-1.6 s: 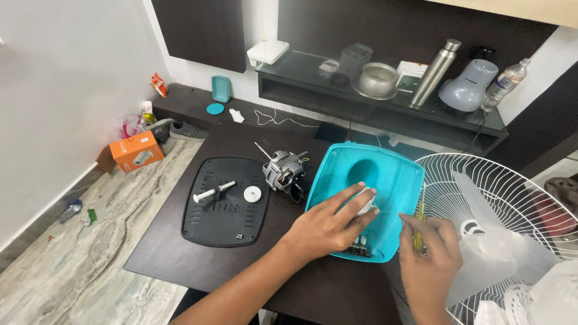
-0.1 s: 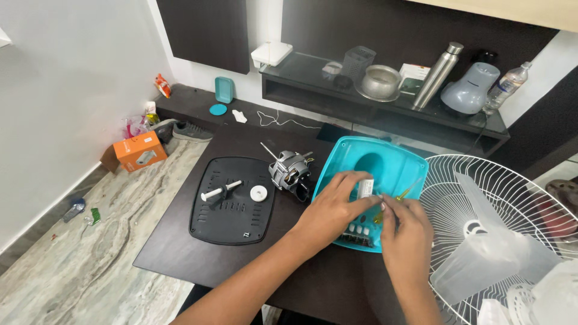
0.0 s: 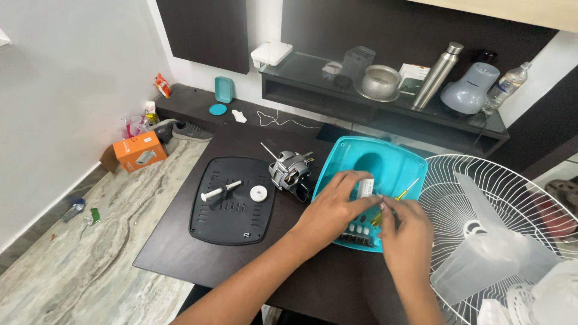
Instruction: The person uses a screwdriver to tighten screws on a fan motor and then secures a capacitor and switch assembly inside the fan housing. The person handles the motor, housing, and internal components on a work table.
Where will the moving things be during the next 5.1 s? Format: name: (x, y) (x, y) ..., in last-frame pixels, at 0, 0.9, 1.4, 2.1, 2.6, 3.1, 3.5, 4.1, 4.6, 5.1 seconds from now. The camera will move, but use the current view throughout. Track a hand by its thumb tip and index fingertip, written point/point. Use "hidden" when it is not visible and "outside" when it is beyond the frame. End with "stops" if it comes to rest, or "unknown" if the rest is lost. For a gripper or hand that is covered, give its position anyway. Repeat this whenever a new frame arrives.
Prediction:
yellow-handled screwdriver: (394, 202) (395, 201) (398, 199) (407, 225) (403, 228) (403, 226) (406, 227) (401, 224) (399, 218) (396, 216)
left hand: (356, 208)/(377, 196) (360, 202)/(381, 180) (355, 200)/(373, 184) (359, 202)/(381, 185) (355, 203)/(380, 186) (357, 203)/(382, 186) (356, 203)/(381, 185) (355, 202)/(381, 183) stops
right hand: (382, 205)/(383, 198) (381, 202)/(381, 200) (384, 199)/(388, 192) (398, 228)/(401, 210) (394, 230)/(397, 213) (395, 225)/(396, 211) (397, 225)/(399, 213) (393, 225)/(394, 210) (395, 217)/(394, 211) (392, 218)/(402, 218)

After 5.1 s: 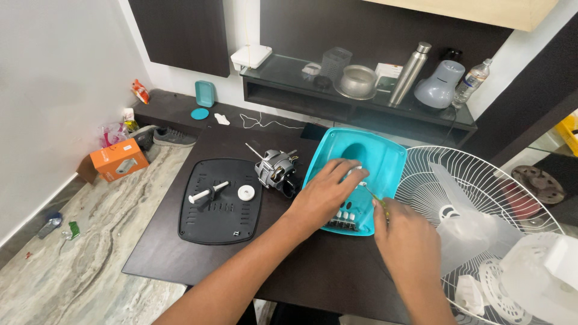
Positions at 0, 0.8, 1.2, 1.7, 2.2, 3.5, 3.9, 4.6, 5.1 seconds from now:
yellow-handled screwdriver: (380, 204) (379, 202) (379, 201) (352, 224) (336, 236) (387, 216) (384, 215) (386, 220) (376, 209)
teal fan base housing: (355, 181) (355, 181) (355, 181) (358, 181) (356, 180) (358, 193) stops
white cylindrical capacitor: (356, 177) (357, 175) (357, 175) (358, 175) (355, 173) (357, 191) stops
left hand: (341, 189)/(365, 171) (339, 188)/(366, 170) (339, 188)/(365, 169) (342, 190)/(368, 171) (345, 186)/(367, 167) (348, 200)/(363, 177) stops
right hand: (376, 206)/(386, 205) (375, 206)/(389, 212) (376, 205)/(387, 206) (348, 229)/(364, 226) (331, 242)/(347, 236) (384, 224)/(389, 214) (382, 226)/(387, 216) (380, 225)/(387, 218) (377, 217)/(394, 232)

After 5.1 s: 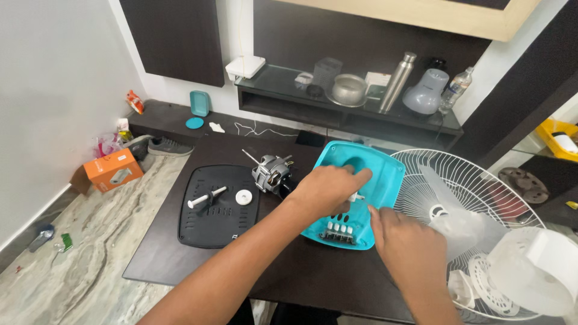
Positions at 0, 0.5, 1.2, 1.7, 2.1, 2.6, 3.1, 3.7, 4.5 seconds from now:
yellow-handled screwdriver: (370, 209) (373, 209) (371, 210) (366, 206) (363, 205) (361, 206) (360, 202) stops
teal fan base housing: (353, 195) (352, 195) (353, 195) (347, 195) (345, 196) (343, 198) (342, 196) stops
white cylindrical capacitor: (353, 195) (351, 195) (354, 197) (348, 191) (349, 190) (346, 192) (345, 189) stops
left hand: (343, 203)/(359, 178) (342, 204)/(358, 177) (346, 193)/(362, 179) (335, 202)/(346, 179) (334, 202)/(346, 181) (333, 205)/(344, 181) (333, 203)/(345, 179) (333, 202)/(341, 179) (333, 206)/(340, 175)
right hand: (372, 215)/(388, 230) (374, 210)/(391, 230) (367, 214)/(383, 224) (365, 217)/(376, 215) (364, 209)/(379, 225) (360, 211)/(374, 225) (360, 204)/(374, 217) (362, 207)/(376, 220) (363, 213)/(368, 207)

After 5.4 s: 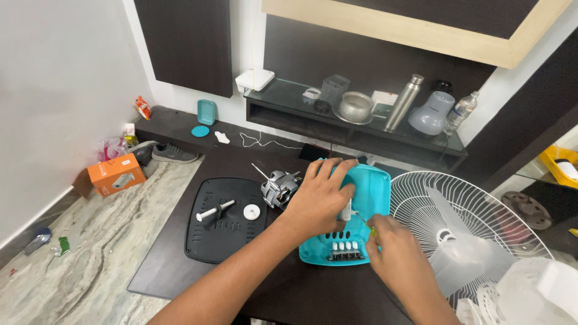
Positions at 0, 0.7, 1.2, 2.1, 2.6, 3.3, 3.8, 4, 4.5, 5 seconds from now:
yellow-handled screwdriver: (372, 231) (376, 230) (374, 231) (365, 223) (363, 222) (364, 224) (369, 227) (374, 235) (291, 257) (270, 236)
left hand: (336, 226)/(345, 196) (338, 224)/(346, 195) (336, 228)/(350, 194) (338, 224)/(349, 187) (338, 222)/(350, 188) (339, 218)/(346, 193) (340, 220)/(351, 190) (340, 226)/(355, 187) (238, 194)/(235, 175) (212, 241)/(211, 228)
right hand: (369, 235)/(370, 224) (368, 231)/(370, 226) (367, 233)/(374, 224) (365, 233)/(370, 226) (364, 234)/(369, 227) (365, 228)/(371, 237) (371, 230)/(371, 235) (374, 237)/(374, 244) (288, 265)/(293, 250) (269, 264)/(268, 236)

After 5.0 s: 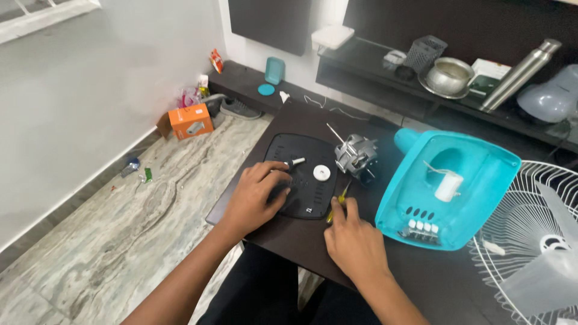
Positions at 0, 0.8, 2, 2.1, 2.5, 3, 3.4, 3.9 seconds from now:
black switch assembly with white buttons: (421, 233) (421, 233) (414, 238) (409, 239) (411, 219) (412, 218) (413, 218) (417, 218)
left hand: (286, 193)/(287, 180) (400, 221)/(387, 177) (395, 195)/(394, 185) (395, 194)/(394, 187) (394, 193)/(395, 185) (394, 194)/(394, 190) (411, 233)/(397, 183) (408, 222)/(396, 184)
right hand: (334, 227)/(337, 200) (423, 253)/(434, 234) (410, 253)/(414, 237) (408, 253)/(412, 233) (411, 236)/(416, 218) (412, 232)/(417, 216) (416, 234)/(417, 216) (419, 235)/(425, 212)

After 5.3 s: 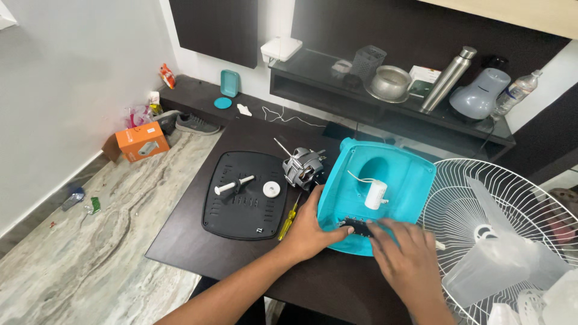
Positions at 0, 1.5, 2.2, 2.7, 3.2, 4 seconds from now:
left hand: (352, 230)/(337, 188) (346, 229)/(325, 185) (257, 225)/(267, 218) (260, 229)/(268, 218) (259, 228)/(269, 216) (350, 246)/(342, 231)
right hand: (371, 243)/(373, 221) (362, 238)/(366, 219) (359, 244)/(372, 221) (360, 244)/(373, 221) (363, 242)/(378, 219) (358, 257)/(366, 244)

